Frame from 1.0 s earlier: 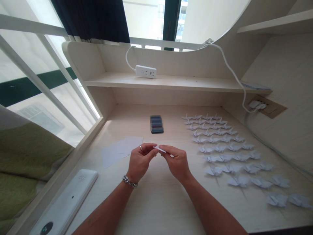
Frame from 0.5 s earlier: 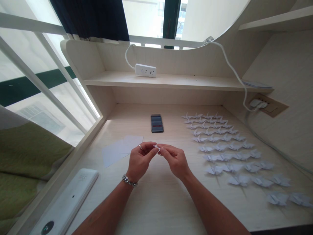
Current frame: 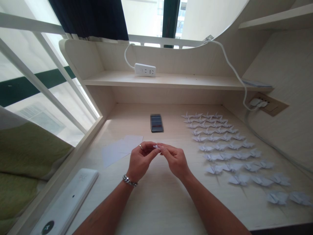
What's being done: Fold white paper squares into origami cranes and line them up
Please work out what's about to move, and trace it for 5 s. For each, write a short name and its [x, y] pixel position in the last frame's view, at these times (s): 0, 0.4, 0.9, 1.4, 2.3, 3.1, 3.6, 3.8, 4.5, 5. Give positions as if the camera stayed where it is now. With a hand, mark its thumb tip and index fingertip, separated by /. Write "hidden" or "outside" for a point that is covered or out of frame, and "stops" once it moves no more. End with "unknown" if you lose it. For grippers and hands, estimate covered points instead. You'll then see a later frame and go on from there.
partly folded white origami paper: [157, 148] [158, 147] [156, 146] [157, 147] [157, 148] [155, 155] [155, 153] [155, 153] [154, 149] [161, 151]
left hand: [160, 150]/[157, 146] [158, 149]/[156, 144] [154, 146]/[156, 142] [153, 146]/[154, 142] [156, 148]/[154, 146] [158, 153]/[158, 150] [154, 147]/[154, 156] [154, 145]/[154, 155] [154, 150]/[154, 145] [158, 153]/[161, 148]
right hand: [161, 148]/[156, 146] [161, 148]/[156, 145] [161, 150]/[155, 145] [163, 144]/[161, 142] [162, 146]/[161, 143] [159, 149]/[158, 150] [159, 149]/[158, 150] [160, 150]/[159, 150] [155, 156]/[156, 145] [164, 148]/[160, 145]

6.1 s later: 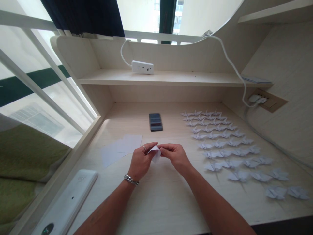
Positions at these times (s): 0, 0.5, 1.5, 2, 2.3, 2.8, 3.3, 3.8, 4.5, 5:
partly folded white origami paper: [156, 153] [156, 152] [153, 149] [152, 149] [151, 148] [149, 147] [149, 147] [149, 147] [150, 146] [156, 152]
left hand: [157, 150]/[158, 143] [157, 151]/[159, 144] [153, 152]/[154, 141] [154, 150]/[153, 141] [150, 153]/[151, 140] [150, 150]/[149, 138] [150, 149]/[147, 138] [151, 150]/[148, 139] [151, 148]/[148, 139] [158, 152]/[159, 143]
right hand: [160, 149]/[157, 146] [157, 152]/[157, 148] [156, 150]/[158, 151] [153, 153]/[155, 157] [153, 158]/[155, 159] [155, 156]/[153, 158] [157, 155]/[155, 156] [157, 156]/[158, 161] [152, 157]/[154, 162] [161, 150]/[159, 147]

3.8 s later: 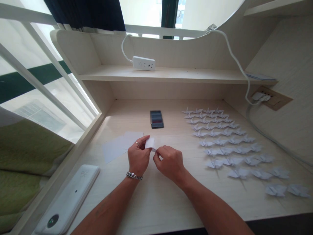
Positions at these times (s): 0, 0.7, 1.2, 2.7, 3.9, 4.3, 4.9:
partly folded white origami paper: [150, 144] [150, 143] [157, 149] [156, 153] [163, 147] [162, 147] [159, 148]
left hand: [151, 147]/[149, 136] [152, 145]/[149, 135] [159, 148]/[160, 140] [157, 141]/[157, 146] [161, 146]/[161, 145] stops
right hand: [158, 153]/[158, 157] [153, 153]/[155, 158] [161, 147]/[160, 144] [157, 150]/[158, 151] [161, 146]/[161, 146] [161, 144]/[158, 145] [159, 145]/[156, 144]

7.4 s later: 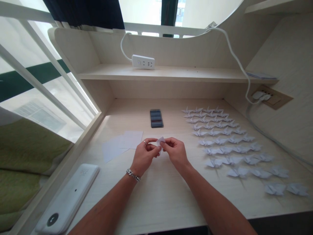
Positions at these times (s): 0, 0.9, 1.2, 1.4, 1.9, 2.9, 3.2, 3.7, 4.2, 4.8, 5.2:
partly folded white origami paper: [160, 144] [163, 142] [160, 144] [159, 147] [159, 148] [155, 146] [160, 149] [160, 154] [162, 153] [157, 152] [157, 145]
left hand: [162, 147]/[157, 141] [164, 153]/[160, 143] [159, 146]/[158, 143] [157, 146]/[156, 144] [158, 146]/[154, 143] [155, 141]/[153, 143] [160, 146]/[158, 147] [161, 149]/[161, 152] [163, 149]/[162, 151] [159, 144]/[157, 146] [157, 141]/[154, 141]
right hand: [160, 142]/[160, 143] [163, 140]/[163, 140] [159, 144]/[160, 143] [162, 143]/[159, 143] [159, 146]/[163, 143] [155, 151]/[159, 154] [161, 144]/[164, 147] [161, 147]/[163, 148] [161, 145]/[162, 147] [158, 149]/[160, 153] [162, 143]/[161, 144]

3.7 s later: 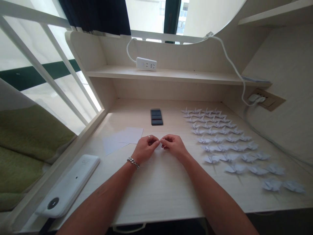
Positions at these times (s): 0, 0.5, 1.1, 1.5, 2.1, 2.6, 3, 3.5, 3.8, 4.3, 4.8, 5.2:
partly folded white origami paper: [159, 147] [161, 146] [156, 145] [157, 138] [159, 137] [161, 138] [160, 138] [160, 138] [160, 138] [160, 137] [158, 139] [160, 140]
left hand: [161, 141]/[160, 145] [162, 142]/[161, 145] [158, 137]/[156, 139] [156, 133]/[154, 134] [158, 135]/[155, 134] [161, 139]/[158, 137] [160, 138]/[157, 138] [159, 138]/[157, 138] [160, 139]/[158, 138] [160, 138]/[158, 138] [160, 138]/[159, 137] [162, 141]/[160, 140]
right hand: [160, 140]/[162, 141] [160, 138]/[162, 141] [158, 142]/[159, 146] [161, 137]/[161, 138] [163, 136]/[161, 134] [161, 138]/[164, 138] [156, 144]/[159, 138] [157, 144]/[159, 138] [158, 143]/[159, 138] [157, 142]/[159, 138] [160, 140]/[159, 138] [159, 139]/[160, 138]

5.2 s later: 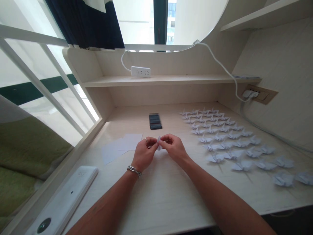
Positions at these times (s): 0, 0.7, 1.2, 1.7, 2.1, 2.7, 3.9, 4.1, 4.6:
partly folded white origami paper: [159, 143] [160, 147] [160, 148] [160, 148] [161, 147] [162, 150] [158, 148] [156, 147] [155, 147]
left hand: [161, 143]/[160, 143] [161, 143]/[159, 143] [161, 142]/[159, 142] [161, 142]/[158, 139] [162, 143]/[157, 139] [165, 145]/[160, 141] [158, 140]/[155, 146] [157, 138]/[154, 144] [156, 137]/[153, 144]
right hand: [159, 142]/[160, 141] [159, 140]/[159, 141] [159, 140]/[159, 141] [159, 140]/[161, 139] [160, 140]/[163, 137] [160, 141]/[163, 139] [154, 150]/[158, 154] [153, 149]/[158, 154] [155, 145]/[158, 151]

